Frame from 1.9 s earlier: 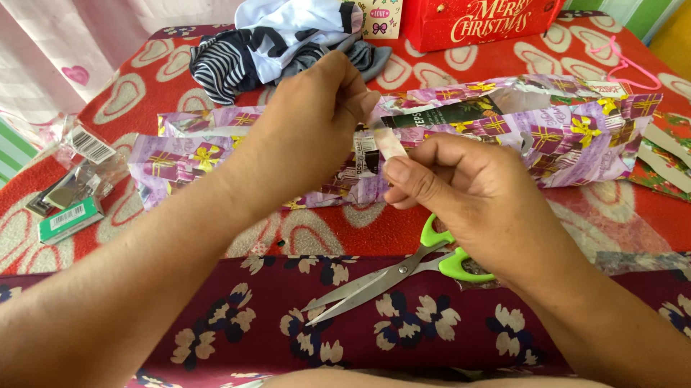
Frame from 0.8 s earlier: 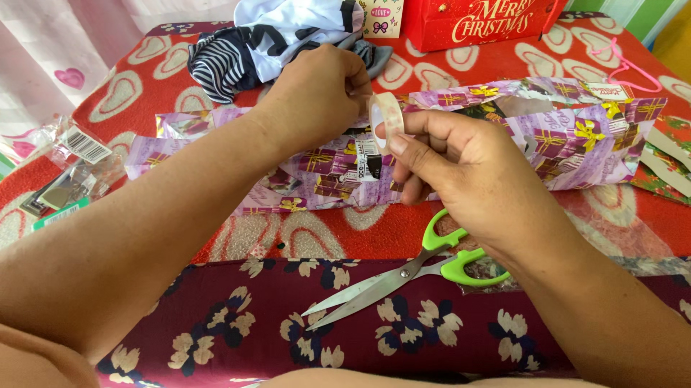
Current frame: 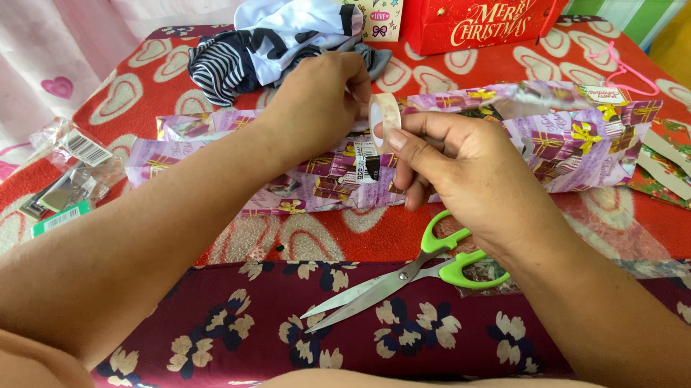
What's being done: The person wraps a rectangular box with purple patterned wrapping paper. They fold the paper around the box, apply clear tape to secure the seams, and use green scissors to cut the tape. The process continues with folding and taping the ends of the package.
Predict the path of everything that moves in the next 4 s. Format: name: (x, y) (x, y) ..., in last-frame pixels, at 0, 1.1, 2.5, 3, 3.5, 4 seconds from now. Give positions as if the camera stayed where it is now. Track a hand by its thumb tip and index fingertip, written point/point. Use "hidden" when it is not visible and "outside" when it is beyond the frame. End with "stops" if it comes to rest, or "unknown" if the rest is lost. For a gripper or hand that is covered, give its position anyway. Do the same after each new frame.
clear tape roll: (384, 122) (386, 142) (391, 141) (390, 140) (390, 140) (381, 140)
green-handled scissors: (404, 276) (404, 276) (404, 276) (403, 272) (486, 222) (510, 129)
left hand: (355, 99)/(359, 97) (356, 139)/(366, 123) (356, 163)/(382, 152) (358, 160)/(378, 149) (355, 151)/(361, 140) (403, 179)/(368, 114)
right hand: (395, 138)/(379, 139) (392, 139)/(386, 163) (419, 130)/(413, 170) (460, 263)/(439, 233) (571, 211)/(539, 176) (587, 157)/(582, 97)

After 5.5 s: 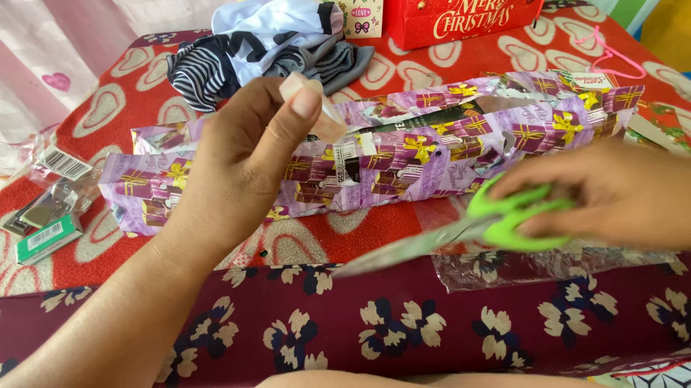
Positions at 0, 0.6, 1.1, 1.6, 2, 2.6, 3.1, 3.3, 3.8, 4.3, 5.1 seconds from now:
clear tape roll: (313, 108) (394, 186) (396, 188) (428, 182) (435, 182) (451, 180) (454, 181) (448, 197) (442, 208) (469, 216) (464, 136)
green-handled scissors: (459, 232) (419, 272) stops
left hand: (304, 96)/(321, 109) (410, 205)/(384, 189) (402, 232)/(385, 156) (366, 184)/(357, 112) (364, 180)/(370, 140) (363, 194)/(334, 108) (391, 183)/(404, 209) (382, 185)/(409, 201) (401, 189)/(406, 209) (415, 185)/(409, 202) (428, 93)/(413, 87)
right hand: (527, 230)/(491, 203) (404, 240)/(396, 153) (413, 201)/(402, 196) (455, 183)/(445, 179) (466, 181)/(451, 179) (481, 180)/(467, 180) (494, 198)/(477, 179) (479, 215)/(464, 196) (467, 228)/(453, 208) (471, 222)/(469, 238) (479, 150)/(467, 148)

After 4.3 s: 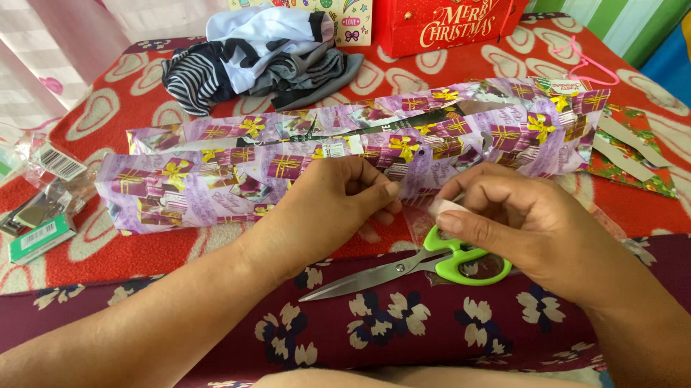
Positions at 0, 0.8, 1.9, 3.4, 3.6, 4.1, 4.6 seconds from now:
clear tape roll: (450, 212) (445, 135) (437, 123) (439, 128) (438, 129) (443, 131) (446, 130)
left hand: (398, 183)/(393, 199) (410, 95)/(396, 89) (400, 116)/(380, 71) (390, 126)/(404, 114) (390, 125)/(404, 110) (395, 137)/(415, 118) (402, 145)/(428, 126)
right hand: (452, 218)/(451, 233) (458, 148)/(448, 146) (449, 117)/(441, 134) (448, 117)/(435, 136) (448, 114)/(431, 137) (458, 117)/(440, 135) (462, 111)/(441, 126)

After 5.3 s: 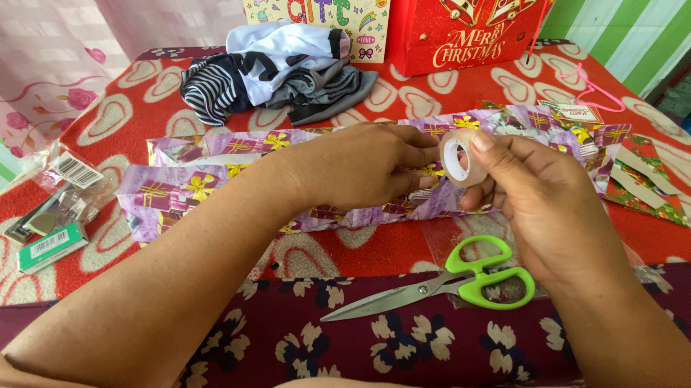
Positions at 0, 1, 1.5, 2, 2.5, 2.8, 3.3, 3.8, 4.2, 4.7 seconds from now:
clear tape roll: (463, 157) (465, 174) (465, 174) (468, 176) (466, 160) (468, 156) (469, 151) (471, 152) (474, 149) (472, 178)
green-handled scissors: (423, 289) (423, 289) (442, 285) (613, 154) (556, 165) (544, 162) (528, 159) (518, 161) (555, 158) (513, 251)
left hand: (431, 186)/(436, 164) (418, 182)/(441, 170) (423, 178)/(447, 144) (470, 227)/(447, 135) (484, 195)/(454, 134) (485, 190)/(456, 135) (486, 184)/(456, 128) (488, 185)/(453, 129) (496, 182)/(463, 125) (489, 206)/(462, 164)
right hand: (485, 139)/(458, 153) (489, 240)/(476, 227) (532, 284)/(505, 249) (661, 196)/(663, 155) (635, 191)/(624, 144) (620, 182)/(601, 140) (598, 182)/(576, 140) (581, 181)/(568, 145) (622, 181)/(613, 155) (592, 261)/(572, 229)

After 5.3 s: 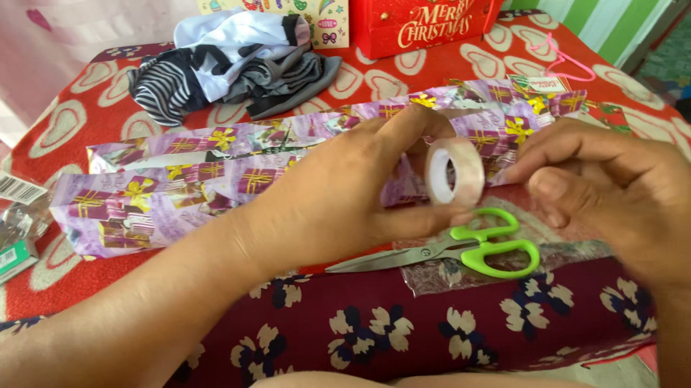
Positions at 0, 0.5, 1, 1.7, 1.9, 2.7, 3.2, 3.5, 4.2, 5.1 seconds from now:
clear tape roll: (455, 175) (466, 185) (491, 181) (467, 199) (463, 203) (459, 202) (460, 202) (459, 203) (461, 203) (470, 148)
left hand: (462, 223)/(445, 135) (474, 233)/(451, 130) (445, 178)/(461, 175) (462, 206)/(446, 181) (460, 212)/(442, 188) (456, 216)/(436, 185) (456, 218)/(436, 190) (457, 220)/(429, 198) (435, 198)/(428, 188) (425, 86)/(408, 95)
right hand: (533, 187)/(516, 177) (497, 206)/(488, 186) (517, 212)/(513, 183) (479, 242)/(484, 208) (474, 245)/(479, 214) (469, 244)/(474, 211) (470, 238)/(470, 205) (470, 242)/(470, 210) (467, 243)/(474, 211) (475, 156)/(462, 164)

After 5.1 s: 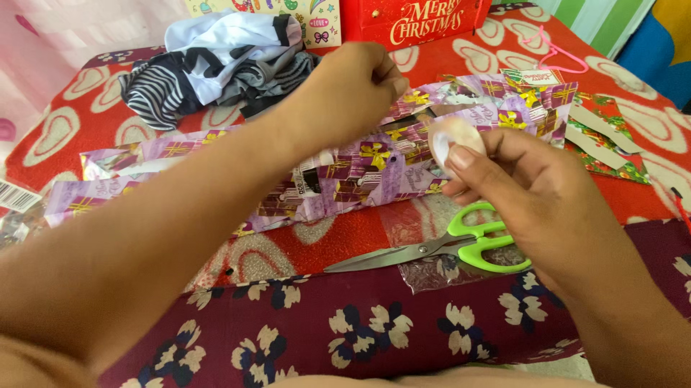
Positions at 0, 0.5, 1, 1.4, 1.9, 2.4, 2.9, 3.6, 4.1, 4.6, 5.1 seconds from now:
clear tape roll: (456, 145) (445, 112) (442, 114) (443, 117) (445, 115) (447, 122) (453, 137) stops
box in purple patterned wrapping paper: (329, 164) (329, 164) (329, 164) (329, 164) (329, 164) (321, 166) (322, 165) (318, 162) (314, 165) (310, 165) (316, 162)
left hand: (408, 86)/(392, 95) (408, 91)/(394, 93) (404, 102)/(394, 101) (405, 111)/(379, 78) (410, 118)/(401, 90) (413, 187)/(410, 104) (414, 176)/(414, 102) (412, 174)/(424, 109) (410, 175)/(438, 128) (408, 171)/(434, 133) (408, 174)/(430, 129)
right hand: (460, 154)/(448, 162) (440, 126)/(438, 141) (440, 123)/(436, 138) (443, 126)/(439, 140) (446, 123)/(440, 141) (448, 131)/(443, 146) (451, 137)/(447, 151) (450, 139)/(446, 152) (448, 139)/(442, 153) (455, 140)/(445, 149) (482, 254)/(467, 226)

